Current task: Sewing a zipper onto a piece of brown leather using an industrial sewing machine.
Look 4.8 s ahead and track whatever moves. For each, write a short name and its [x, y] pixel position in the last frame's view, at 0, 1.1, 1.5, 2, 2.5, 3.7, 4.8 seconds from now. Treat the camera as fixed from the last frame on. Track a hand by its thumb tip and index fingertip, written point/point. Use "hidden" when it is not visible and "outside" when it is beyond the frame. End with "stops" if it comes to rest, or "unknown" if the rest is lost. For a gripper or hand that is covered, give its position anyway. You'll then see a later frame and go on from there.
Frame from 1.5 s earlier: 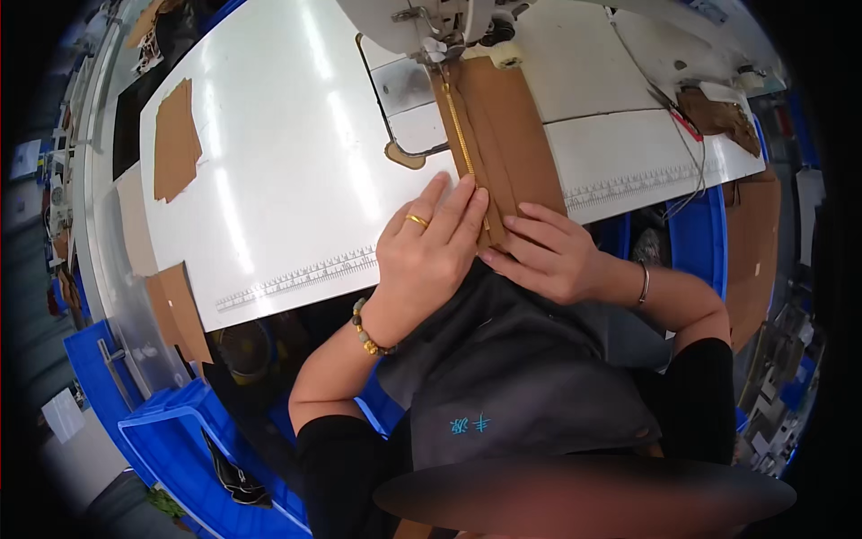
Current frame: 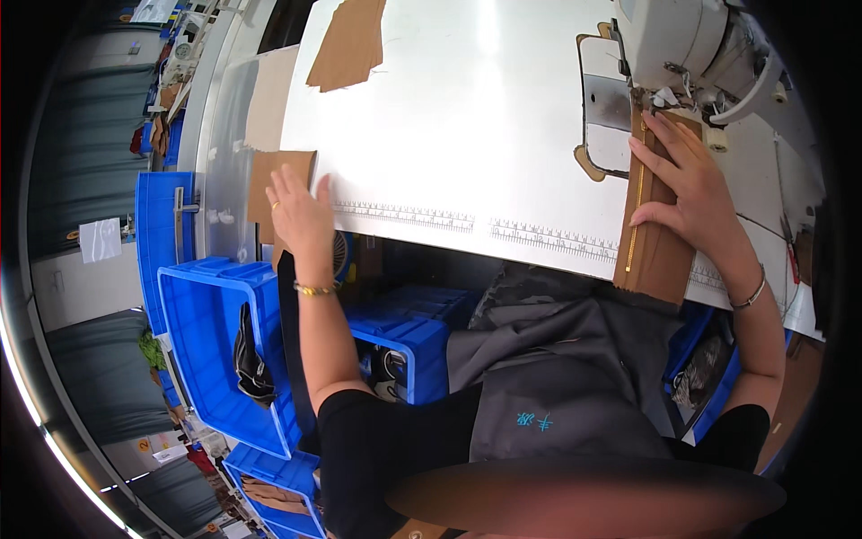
brown fabric piece with gold zipper: [659, 209] [653, 230] [653, 216] [656, 217] [656, 215] [646, 183] [647, 192]
brown leather panel with slot: [276, 195] [569, 188] [670, 234] [649, 212] [645, 214] [626, 176] [645, 165]
left hand: [320, 178]/[288, 169] [544, 63]/[522, 56] [621, 162]/[617, 131] [611, 169]/[624, 124] [607, 165]/[627, 127] [612, 98]/[607, 84] [611, 157]/[630, 123]
right hand: [635, 219]/[636, 141] [629, 198]/[626, 152] [623, 199]/[620, 150] [636, 205]/[635, 148] [647, 193]/[639, 152] [643, 208]/[637, 160] [646, 204]/[635, 153]

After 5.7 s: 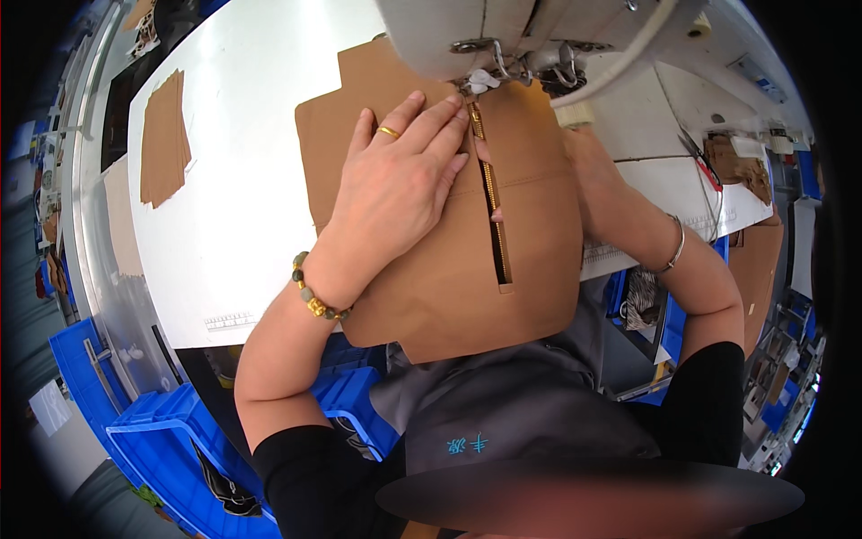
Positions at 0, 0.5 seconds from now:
right hand: [517, 193]/[482, 144] [562, 135]/[559, 111]

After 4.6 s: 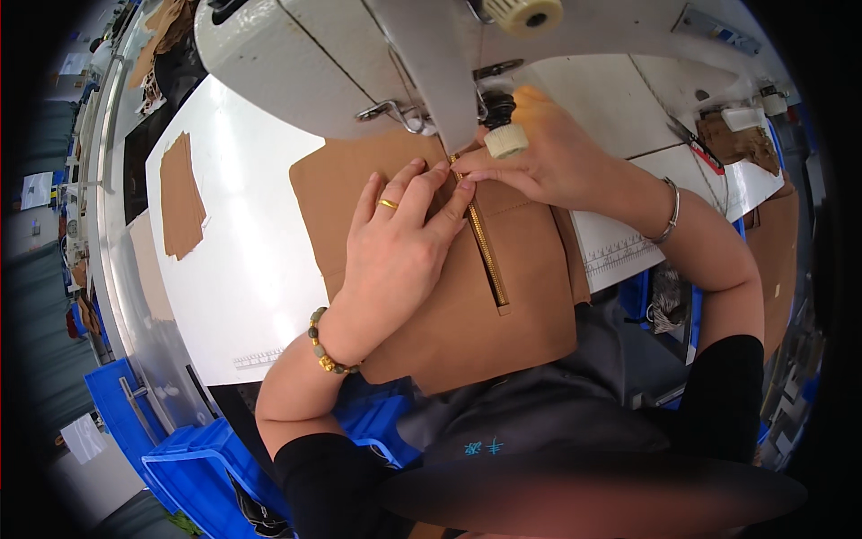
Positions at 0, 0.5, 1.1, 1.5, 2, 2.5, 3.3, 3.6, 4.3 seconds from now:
brown fabric piece with gold zipper: [488, 222] [486, 219] [484, 220] [481, 214] [475, 199] [475, 198] [503, 232] [503, 232] [494, 229]
brown leather panel with slot: [444, 249] [444, 247] [442, 247] [443, 246] [437, 234] [437, 228] [437, 218] [416, 218] [415, 223]
left hand: [453, 222]/[467, 181] [453, 223]/[467, 182] [465, 232]/[445, 168] [463, 226]/[448, 165] [457, 205]/[435, 149] [456, 200]/[433, 147] [475, 304]/[486, 260] [415, 252]/[424, 252] [404, 279]/[414, 250]
right hand: [472, 184]/[472, 171] [478, 172]/[472, 156] [476, 203]/[469, 162] [479, 201]/[471, 159] [471, 182]/[465, 141] [467, 175]/[459, 135] [562, 227]/[569, 220] [539, 279]/[544, 270] [510, 287]/[506, 275]

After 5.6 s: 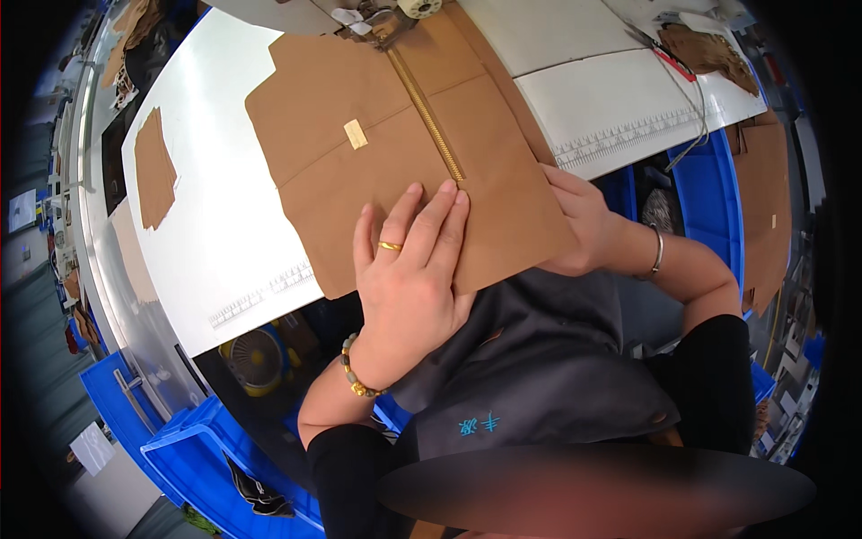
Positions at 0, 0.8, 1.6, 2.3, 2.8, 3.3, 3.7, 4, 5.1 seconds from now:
brown fabric piece with gold zipper: [438, 108] [432, 103] [419, 85] [404, 53] [399, 50] hidden hidden hidden hidden
brown leather panel with slot: [397, 146] [392, 140] [383, 132] [370, 94] [365, 79] [353, 53] [342, 54] [347, 56] [340, 53]
left hand: [455, 255]/[461, 195] [455, 243]/[449, 193] [432, 187]/[398, 98] [423, 158]/[392, 102] [434, 160]/[411, 106] [410, 119]/[384, 73] [419, 127]/[391, 78] [423, 129]/[394, 80] [426, 119]/[384, 69]
right hand: [521, 239]/[508, 221] [494, 232]/[475, 200] [474, 188]/[430, 120] [457, 157]/[438, 115] [454, 147]/[433, 108] [423, 105]/[407, 70] [430, 100]/[407, 65] [440, 52]/[423, 49] [427, 93]/[410, 59]

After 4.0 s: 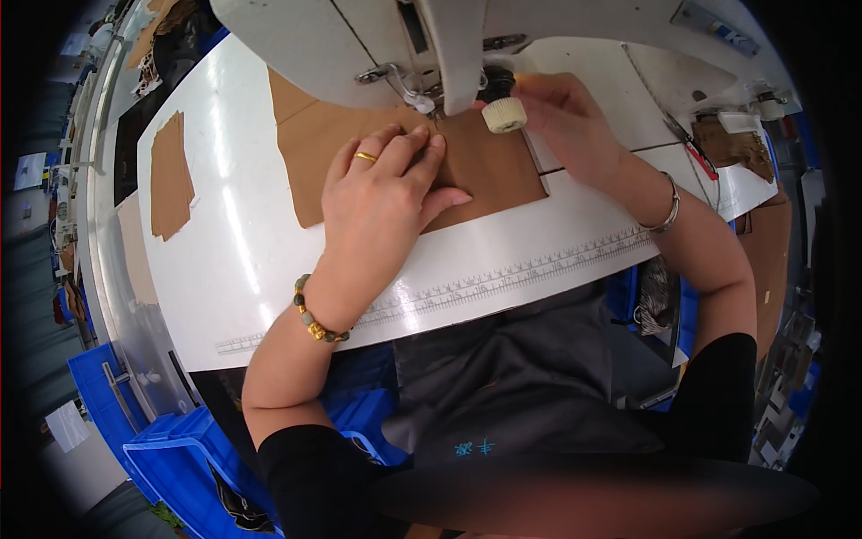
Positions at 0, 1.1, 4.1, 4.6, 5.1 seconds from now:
brown fabric piece with gold zipper: hidden hidden [543, 92] [569, 128] [530, 101]
brown leather panel with slot: [391, 108] [384, 103] [459, 86] [507, 104] [506, 78]
left hand: [457, 199]/[435, 143] [461, 189]/[427, 128] [437, 186]/[468, 156] [381, 201]/[426, 186] [398, 191]/[443, 176]
right hand: [492, 131]/[473, 120] [466, 163]/[454, 122] unknown

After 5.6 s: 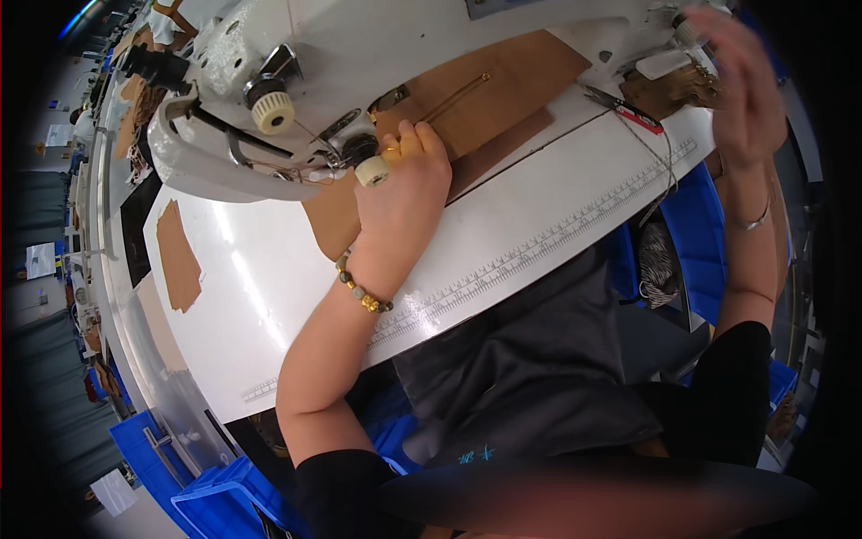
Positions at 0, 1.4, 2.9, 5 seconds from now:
brown fabric piece with gold zipper: [471, 128] hidden [444, 130] [449, 127]
brown leather panel with slot: [431, 108] [425, 108] [414, 137] [429, 120]
left hand: [406, 166]/[412, 126] [354, 207]/[361, 187] [404, 193]/[390, 157] [392, 210]/[381, 183]
right hand: [650, 91]/[639, 69] [424, 179]/[434, 170] unknown

